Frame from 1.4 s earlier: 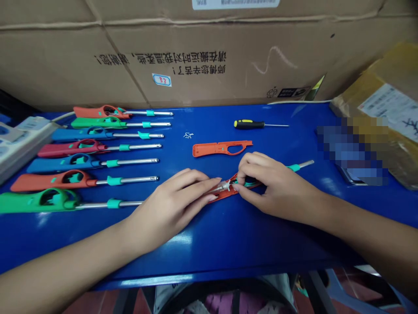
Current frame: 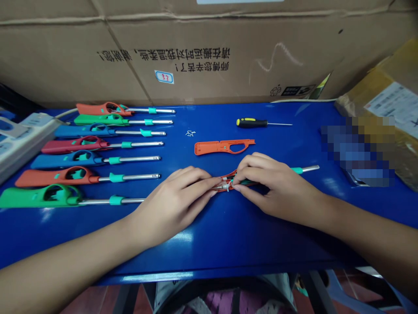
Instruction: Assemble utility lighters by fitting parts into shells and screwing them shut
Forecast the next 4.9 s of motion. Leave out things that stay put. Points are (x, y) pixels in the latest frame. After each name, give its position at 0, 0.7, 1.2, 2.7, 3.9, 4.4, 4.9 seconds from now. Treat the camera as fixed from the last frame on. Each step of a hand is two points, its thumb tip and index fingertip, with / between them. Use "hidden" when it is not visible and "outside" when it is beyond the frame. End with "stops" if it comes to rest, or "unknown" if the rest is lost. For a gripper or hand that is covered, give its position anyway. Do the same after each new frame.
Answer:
right hand: (237, 185)/(235, 189) (236, 185)/(234, 190) (235, 185)/(233, 190) (235, 186)/(233, 188) (235, 186)/(233, 190) (236, 187)/(234, 192) (233, 198)/(227, 179)

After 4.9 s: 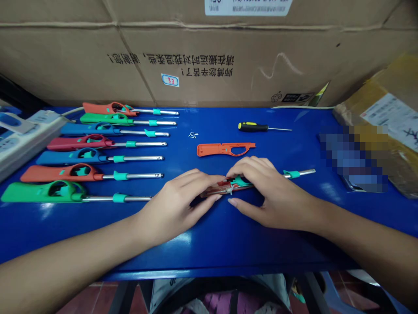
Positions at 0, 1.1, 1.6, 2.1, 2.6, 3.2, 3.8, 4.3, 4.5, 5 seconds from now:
left hand: (217, 197)/(229, 183) (216, 202)/(223, 180) (219, 203)/(224, 183) (217, 196)/(227, 186) (203, 190)/(228, 186) (200, 198)/(234, 188) (202, 195)/(235, 187) (206, 194)/(236, 187) stops
right hand: (233, 199)/(228, 181) (236, 191)/(232, 192) (234, 196)/(228, 195) (233, 195)/(225, 188) (246, 180)/(240, 173) (245, 184)/(239, 182) (245, 185)/(238, 186) (246, 186)/(239, 188) (248, 183)/(242, 183) (253, 182)/(252, 185)

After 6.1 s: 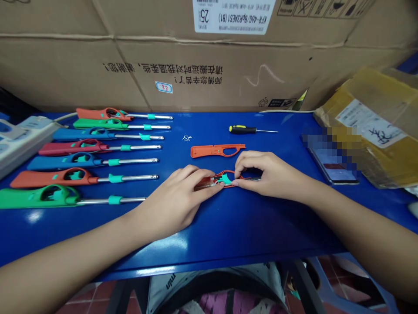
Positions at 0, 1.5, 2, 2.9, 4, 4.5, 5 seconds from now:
orange lighter shell half: (217, 150) (217, 150) (217, 150) (218, 156) (227, 165) (226, 175) (224, 175)
left hand: (200, 194)/(227, 185) (208, 195)/(218, 185) (206, 192)/(220, 182) (199, 166)/(202, 143) (203, 176)/(206, 159) (206, 188)/(208, 173) (204, 187)/(206, 174)
right hand: (234, 182)/(239, 181) (231, 179)/(238, 181) (241, 154)/(238, 151) (245, 152)/(246, 151) (239, 165)/(230, 161) (240, 181)/(230, 170) (234, 182)/(224, 171)

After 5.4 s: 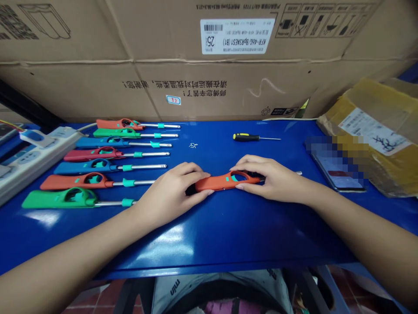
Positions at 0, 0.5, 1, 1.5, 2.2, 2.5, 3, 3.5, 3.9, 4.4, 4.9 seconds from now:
orange utility lighter body with metal nozzle: (232, 184) (232, 184) (232, 184) (233, 185) (233, 185) (230, 183) (228, 182) (229, 182) (230, 185) (228, 183) (226, 171)
orange lighter shell half: (228, 181) (228, 181) (228, 181) (229, 182) (229, 182) (226, 180) (225, 178) (226, 179) (226, 182) (224, 179) (222, 168)
left hand: (211, 190)/(212, 178) (211, 191)/(212, 180) (212, 192)/(213, 179) (213, 192)/(214, 179) (212, 195)/(215, 180) (213, 192)/(213, 181) (214, 192)/(212, 179) (213, 191)/(213, 183) (220, 176)/(222, 191) (218, 197)/(227, 180) (204, 179)/(212, 165)
right hand: (240, 187)/(229, 175) (239, 188)/(229, 177) (246, 182)/(236, 170) (248, 178)/(243, 177) (245, 178)/(243, 173) (244, 186)/(232, 176) (243, 183)/(234, 179) (245, 184)/(237, 180) (233, 191)/(223, 170) (232, 191)/(221, 171) (239, 174)/(231, 163)

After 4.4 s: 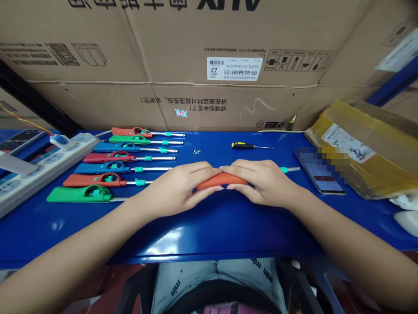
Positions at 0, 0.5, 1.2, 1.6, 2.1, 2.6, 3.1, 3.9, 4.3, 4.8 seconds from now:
orange utility lighter body with metal nozzle: (227, 180) (226, 173) (225, 177) (224, 169) (220, 153) (211, 152) (222, 164) (222, 164) (227, 164) (229, 171)
orange lighter shell half: (223, 177) (222, 170) (222, 174) (220, 167) (215, 153) (206, 152) (217, 164) (217, 163) (222, 160) hidden
left hand: (219, 190)/(227, 178) (207, 178)/(213, 167) (212, 182)/(216, 175) (206, 176)/(209, 170) (198, 156)/(200, 159) (189, 149)/(190, 156) (201, 160)/(202, 168) (198, 158)/(199, 167) (207, 166)/(199, 173) (211, 177)/(211, 165)
right hand: (230, 186)/(221, 171) (237, 175)/(230, 166) (233, 178)/(230, 176) (237, 170)/(233, 166) (247, 161)/(246, 143) (258, 152)/(256, 151) (240, 171)/(238, 167) (240, 169)/(235, 166) (242, 166)/(236, 154) (241, 166)/(239, 169)

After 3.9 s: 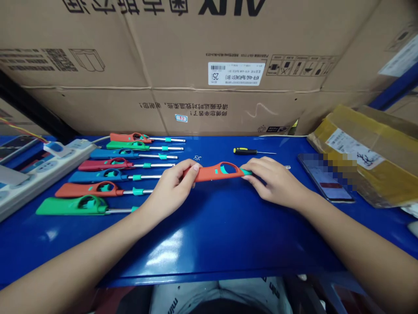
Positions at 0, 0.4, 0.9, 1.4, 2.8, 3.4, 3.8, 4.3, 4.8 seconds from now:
orange utility lighter body with metal nozzle: (225, 172) (230, 172) (232, 179) (234, 187) (242, 187) stops
black and yellow screwdriver: (253, 152) (253, 152) (253, 152) (253, 152) (257, 151) (260, 160) (268, 159) (266, 164) (265, 165)
tiny silver screw: hidden hidden hidden hidden (210, 161) (220, 180) (224, 187) stops
left hand: (200, 167)/(201, 175) (209, 175)/(201, 181) (214, 187)/(212, 173) (217, 198)/(219, 181) (213, 162)/(207, 163) (223, 180)/(217, 172) (224, 185)/(221, 176) stops
right hand: (244, 178)/(238, 174) (246, 174)/(238, 161) (245, 174)/(242, 177) (246, 179)/(243, 179) (249, 160)/(244, 149) (247, 162)/(246, 156) (285, 143)/(283, 139) (288, 145)/(289, 146) (287, 146)/(288, 147)

